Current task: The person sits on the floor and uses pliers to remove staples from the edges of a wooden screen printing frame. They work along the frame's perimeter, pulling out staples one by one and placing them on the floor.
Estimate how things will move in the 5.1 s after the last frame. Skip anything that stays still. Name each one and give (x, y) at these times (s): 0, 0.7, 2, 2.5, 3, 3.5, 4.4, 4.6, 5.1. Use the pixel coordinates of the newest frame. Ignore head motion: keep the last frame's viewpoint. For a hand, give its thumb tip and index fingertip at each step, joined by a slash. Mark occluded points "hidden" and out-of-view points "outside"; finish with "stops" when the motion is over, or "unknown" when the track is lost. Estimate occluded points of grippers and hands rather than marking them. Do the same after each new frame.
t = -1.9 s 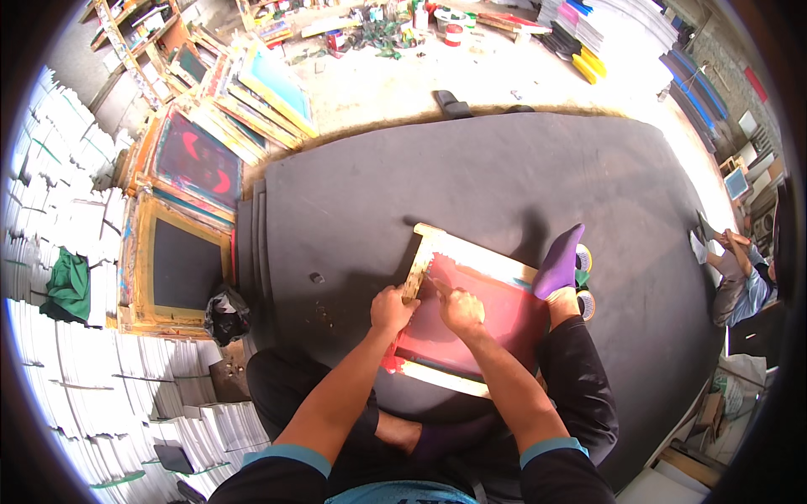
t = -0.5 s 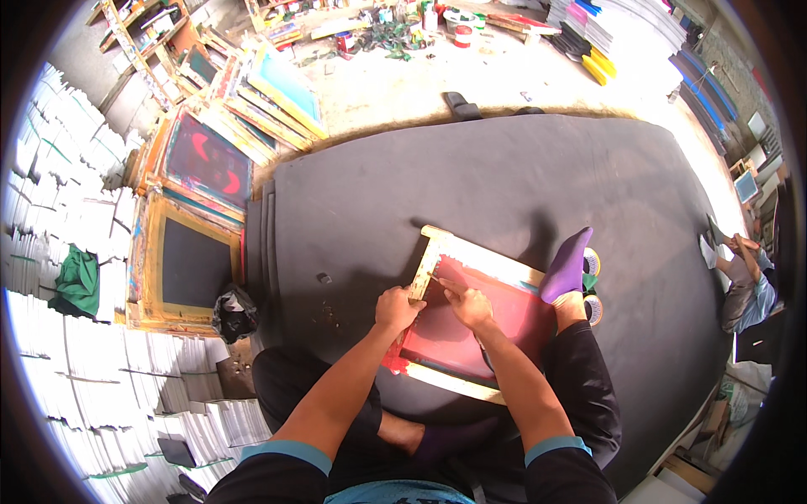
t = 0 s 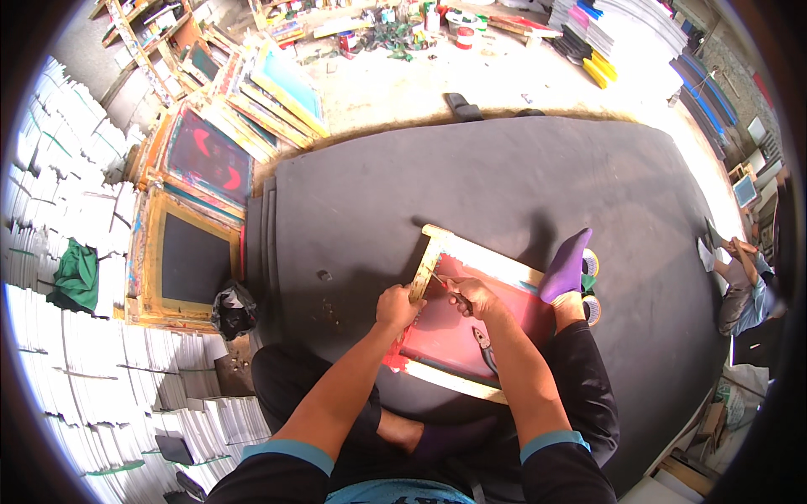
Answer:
small screwdriver: (449, 286) (445, 296) (446, 295) (447, 294) (442, 294) (443, 291) (442, 304) stops
left hand: (424, 304)/(413, 293) (423, 311)/(408, 300) (423, 312)/(410, 302) (423, 310)/(410, 303) (419, 311)/(405, 304) (422, 311)/(409, 303) (418, 326)/(405, 305) (418, 327)/(407, 309) (415, 327)/(404, 316)
right hand: (447, 280)/(439, 279) (447, 305)/(444, 290) (450, 307)/(444, 289) (448, 300)/(443, 285) (447, 308)/(443, 295) (446, 299)/(443, 286) (443, 314)/(440, 298) stops

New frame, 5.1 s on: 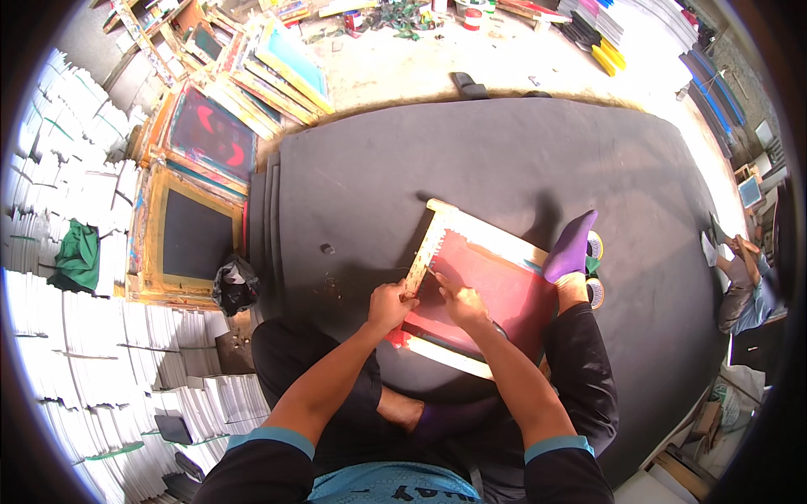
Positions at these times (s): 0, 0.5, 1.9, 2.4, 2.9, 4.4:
small screwdriver: (441, 280) (442, 276) (440, 290) (441, 290) (441, 293) (436, 298)
right hand: (443, 292)/(440, 278) (444, 285)/(442, 271) (442, 301)/(440, 287) (443, 302)/(440, 287) (442, 306)/(439, 286) (439, 309)/(437, 295)

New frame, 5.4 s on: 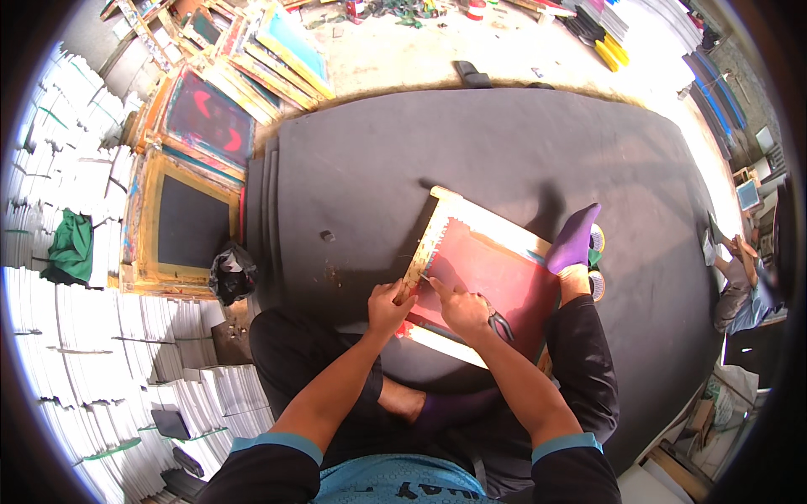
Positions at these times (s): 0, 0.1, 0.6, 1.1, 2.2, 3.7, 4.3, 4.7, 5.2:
small screwdriver: (436, 285) (438, 285) (435, 289) (433, 284) (435, 293) (430, 299) (429, 310) (425, 301) (427, 300)
right hand: (447, 300)/(437, 279) (448, 301)/(439, 280) (440, 303)/(433, 283) (434, 292)/(430, 278) (438, 306)/(436, 291) (434, 311)/(431, 293) (437, 324)/(430, 304) (430, 314)/(425, 295) (434, 317)/(427, 296)

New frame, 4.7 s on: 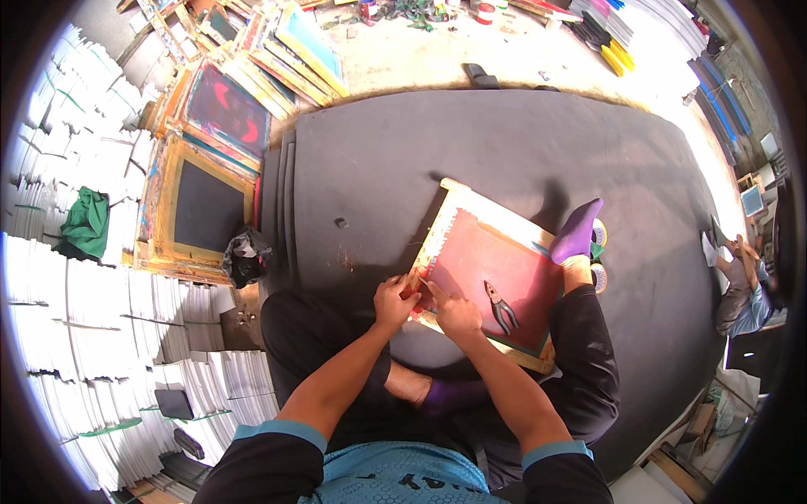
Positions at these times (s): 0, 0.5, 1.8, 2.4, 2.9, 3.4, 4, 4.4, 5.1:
right hand: (438, 303)/(434, 284) (442, 305)/(436, 285) (439, 309)/(436, 289) (438, 298)/(432, 284) (442, 287)/(433, 284) (438, 311)/(434, 294) (436, 312)/(435, 294) (434, 314)/(432, 295) (431, 305)/(431, 289)

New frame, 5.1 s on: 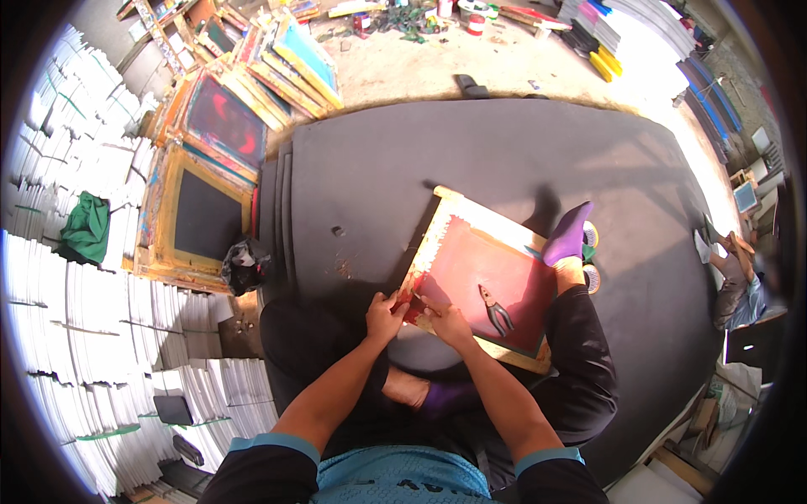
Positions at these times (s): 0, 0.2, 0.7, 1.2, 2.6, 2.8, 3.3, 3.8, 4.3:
right hand: (424, 310)/(423, 294) (424, 307)/(420, 301) (431, 308)/(430, 292) (435, 309)/(430, 294) (433, 326)/(426, 309) (433, 327)/(425, 309) (434, 331)/(424, 309) (431, 333)/(424, 310) (426, 327)/(422, 312)

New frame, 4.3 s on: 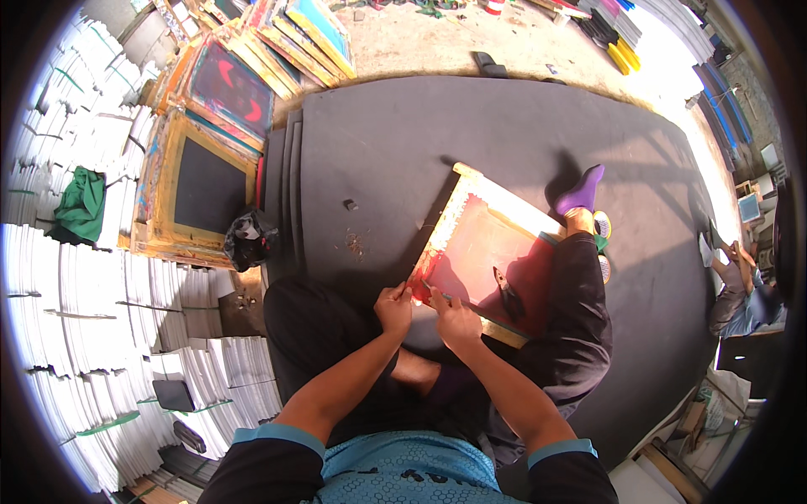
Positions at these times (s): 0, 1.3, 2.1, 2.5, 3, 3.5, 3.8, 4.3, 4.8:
small screwdriver: (435, 292) (438, 284) (437, 297) (433, 295) (435, 297) (429, 299) (430, 298) (431, 298) (461, 300)
right hand: (440, 308)/(436, 292) (442, 290)/(434, 280) (442, 310)/(435, 294) (442, 315)/(436, 294) (438, 314)/(433, 294) (432, 314)/(430, 295) (428, 310)/(428, 290) (433, 304)/(430, 291) (459, 317)/(471, 305)

